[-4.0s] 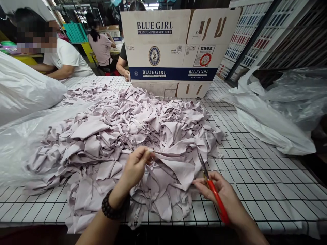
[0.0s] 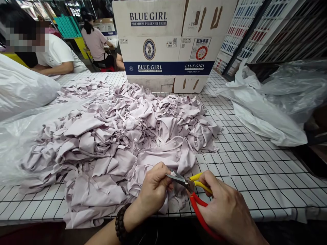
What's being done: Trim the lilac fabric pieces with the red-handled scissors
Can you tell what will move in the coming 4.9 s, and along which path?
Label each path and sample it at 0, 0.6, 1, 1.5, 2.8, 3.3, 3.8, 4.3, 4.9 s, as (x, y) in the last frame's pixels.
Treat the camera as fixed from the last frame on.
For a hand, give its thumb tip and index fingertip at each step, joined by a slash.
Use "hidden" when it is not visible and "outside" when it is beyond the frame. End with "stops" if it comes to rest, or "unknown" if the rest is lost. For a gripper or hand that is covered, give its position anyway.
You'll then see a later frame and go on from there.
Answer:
red and yellow handled scissors: (192, 188) (192, 188) (193, 189) (214, 180) hidden hidden (198, 147) (217, 162) (214, 164)
lilac fabric piece: (165, 161) (164, 160) (164, 160) (165, 160) (17, 16) hidden hidden hidden hidden
lilac fabric piece: hidden hidden hidden hidden hidden (143, 108) (158, 118) (177, 164) (179, 163)
left hand: (172, 174)/(173, 189) (173, 174)/(173, 190) (175, 174)/(177, 189) (172, 172)/(173, 184) outside/(64, 17) (144, 101)/(141, 101) (162, 137)/(164, 137) (146, 162)/(157, 151) (164, 152)/(149, 162)
right hand: (192, 191)/(201, 189) (191, 193)/(206, 194) (194, 193)/(208, 194) (202, 177)/(212, 184) unknown

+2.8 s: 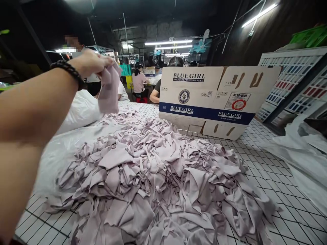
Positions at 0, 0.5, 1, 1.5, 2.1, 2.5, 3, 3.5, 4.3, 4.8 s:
red and yellow handled scissors: hidden hidden (246, 243) outside outside outside outside (202, 234) outside outside
lilac fabric piece: hidden (169, 148) (189, 174) outside outside outside (191, 240) (181, 232) (189, 237) (190, 235)
left hand: (128, 65)/(134, 84) (172, 142)/(169, 140) (192, 204)/(193, 202) (164, 229)/(180, 216) (190, 226)/(169, 232) unknown

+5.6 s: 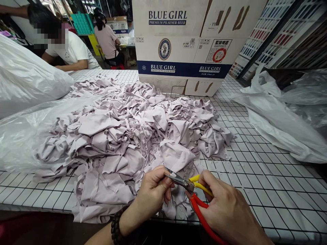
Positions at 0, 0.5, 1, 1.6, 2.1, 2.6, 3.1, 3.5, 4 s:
red and yellow handled scissors: (192, 189) (192, 188) (206, 184) (195, 187) (194, 163) (209, 193) (229, 196) (210, 200) (211, 189)
lilac fabric piece: (176, 160) (175, 160) (175, 161) (177, 171) (177, 183) (176, 171) (178, 169) (170, 168) (168, 172)
left hand: (176, 176)/(172, 188) (176, 175)/(174, 188) (179, 177)/(179, 188) (171, 146)/(167, 141) (177, 163)/(179, 159) (190, 180)/(195, 183) (183, 170)/(188, 176) (174, 163)/(179, 165) (179, 184)/(180, 181)
right hand: (195, 193)/(204, 194) (197, 194)/(208, 195) (192, 181)/(195, 189) (183, 188)/(189, 186) (181, 165)/(191, 158) (192, 188)/(204, 183) (206, 189)/(213, 187) (192, 192)/(198, 194) (189, 185)/(200, 178)

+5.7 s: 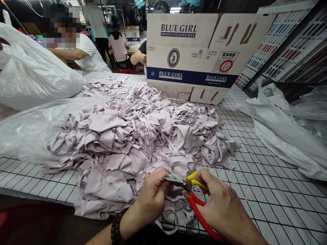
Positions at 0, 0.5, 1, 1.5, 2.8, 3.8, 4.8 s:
red and yellow handled scissors: (190, 187) (190, 188) (191, 190) (191, 191) (214, 194) (199, 156) (202, 173)
left hand: (170, 177)/(172, 192) (172, 177)/(173, 192) (174, 177)/(173, 193) (174, 177)/(178, 194) (170, 181)/(160, 176) (167, 129)/(160, 136) (161, 124)/(158, 126)
right hand: (187, 191)/(197, 188) (187, 192)/(202, 193) (189, 194)/(203, 195) (192, 195)/(205, 196) (203, 190)/(213, 197) (185, 155)/(193, 158) (189, 171)/(191, 176)

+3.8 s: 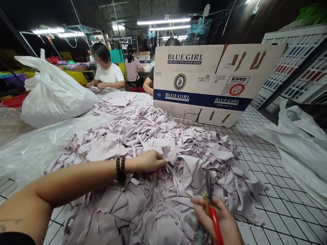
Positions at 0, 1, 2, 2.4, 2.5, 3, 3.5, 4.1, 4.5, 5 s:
red and yellow handled scissors: (211, 208) (217, 242) (190, 239) (135, 187) (145, 181) (188, 228) (185, 244) outside outside outside
lilac fabric piece: (166, 150) (164, 152) (133, 186) (114, 204) (109, 218) (144, 199) (147, 198) (144, 205) stops
left hand: (170, 162)/(163, 171) (165, 153)/(162, 155) (123, 212)/(140, 217) (106, 231)/(119, 244) (98, 234)/outside (147, 229)/(159, 243) (156, 229)/outside (155, 241)/outside (155, 244)/outside outside
right hand: (193, 205)/(202, 206) (198, 238)/(201, 240) (171, 230)/(182, 224) (120, 199)/(137, 175) (125, 194)/(141, 175) (168, 225)/(175, 211) outside/(192, 244) outside outside outside

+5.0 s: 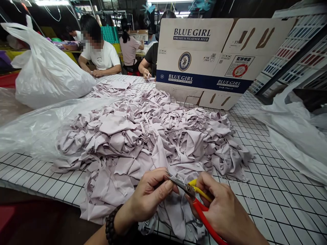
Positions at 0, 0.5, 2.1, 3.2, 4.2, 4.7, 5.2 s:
red and yellow handled scissors: (193, 193) (204, 185) (219, 154) (215, 210) (206, 209) (205, 210) (206, 213)
lilac fabric piece: (162, 158) (163, 157) (187, 179) (186, 175) (184, 173) stops
left hand: (173, 183)/(178, 196) (173, 179)/(177, 192) (190, 203)/(185, 219) (188, 189)/(189, 202) (186, 189)/(183, 207) (186, 191)/(182, 207) (186, 191)/(187, 208)
right hand: (192, 200)/(208, 199) (197, 179)/(190, 190) (205, 152)/(218, 151) (208, 212)/(223, 214) (205, 211)/(218, 215) (206, 216)/(219, 219) (207, 217)/(223, 225)

